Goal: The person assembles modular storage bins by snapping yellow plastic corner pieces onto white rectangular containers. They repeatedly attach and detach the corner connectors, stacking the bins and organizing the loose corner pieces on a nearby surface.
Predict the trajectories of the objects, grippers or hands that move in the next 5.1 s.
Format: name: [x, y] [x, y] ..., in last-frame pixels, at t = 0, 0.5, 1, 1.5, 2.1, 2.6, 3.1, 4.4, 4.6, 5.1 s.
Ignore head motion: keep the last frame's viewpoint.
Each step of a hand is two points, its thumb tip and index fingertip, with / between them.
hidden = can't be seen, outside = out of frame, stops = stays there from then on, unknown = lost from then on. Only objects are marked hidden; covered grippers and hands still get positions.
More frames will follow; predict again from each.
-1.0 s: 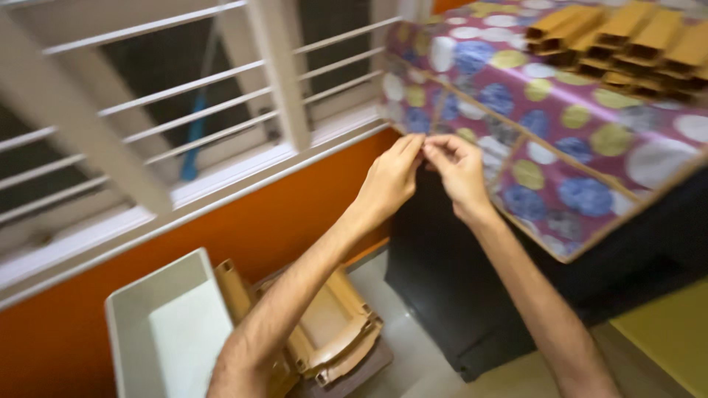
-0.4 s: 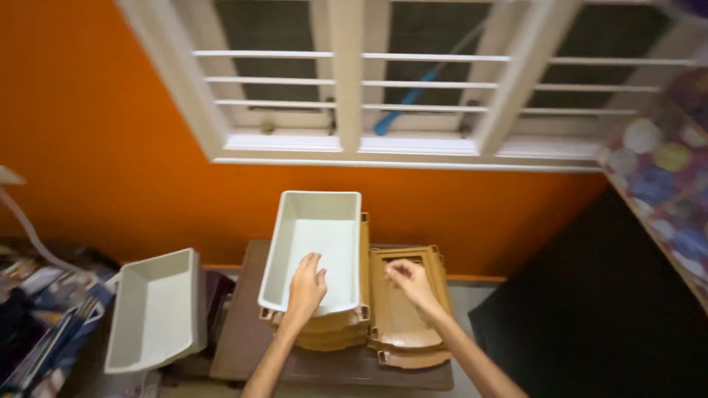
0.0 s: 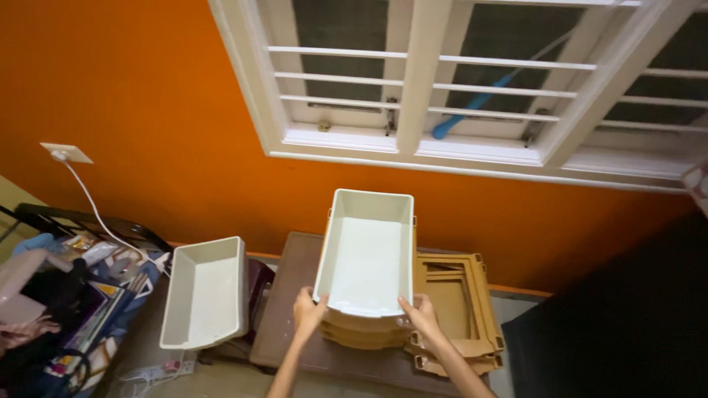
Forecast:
white rectangular plastic bin: [368, 252] [358, 244] [251, 255] [198, 311] [195, 307] [200, 291] stops
left hand: [327, 293]/[311, 283] [319, 297]/[312, 288] [256, 322]/[240, 325] [205, 360]/[193, 369] [191, 347]/[185, 350] [192, 339]/[185, 340] [203, 364]/[186, 353] [278, 342]/[275, 331] [309, 328]/[308, 318] [367, 326]/[370, 317]
right hand: [400, 298]/[411, 296] [397, 301]/[404, 300] [308, 307]/[313, 305] [251, 337]/[255, 339] [237, 332]/[241, 332] [233, 321]/[240, 320] [238, 337]/[238, 314] [277, 338]/[280, 325] [332, 319]/[335, 310] [397, 336]/[418, 316]

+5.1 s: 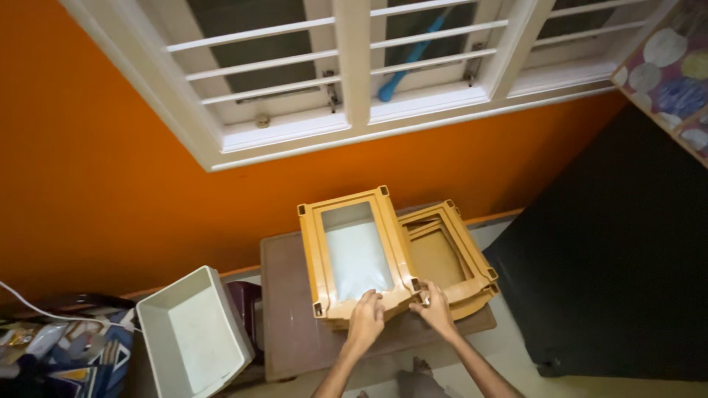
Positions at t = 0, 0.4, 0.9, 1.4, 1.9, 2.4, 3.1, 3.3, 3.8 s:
left hand: [379, 307]/[379, 297] [418, 298]/[418, 275] [418, 294]/[418, 286] [420, 295]/[418, 288] [421, 302]/[425, 278] [346, 339]/[318, 318] [338, 317]/[320, 297] [337, 315]/[330, 306] [341, 317]/[332, 306]
right hand: [409, 304]/[422, 278] [410, 295]/[411, 272] [413, 297]/[413, 294] [407, 299]/[405, 296] [409, 293]/[414, 288] [419, 260]/[421, 255] [349, 324]/[343, 303] [344, 323]/[344, 305] [346, 327]/[350, 311]

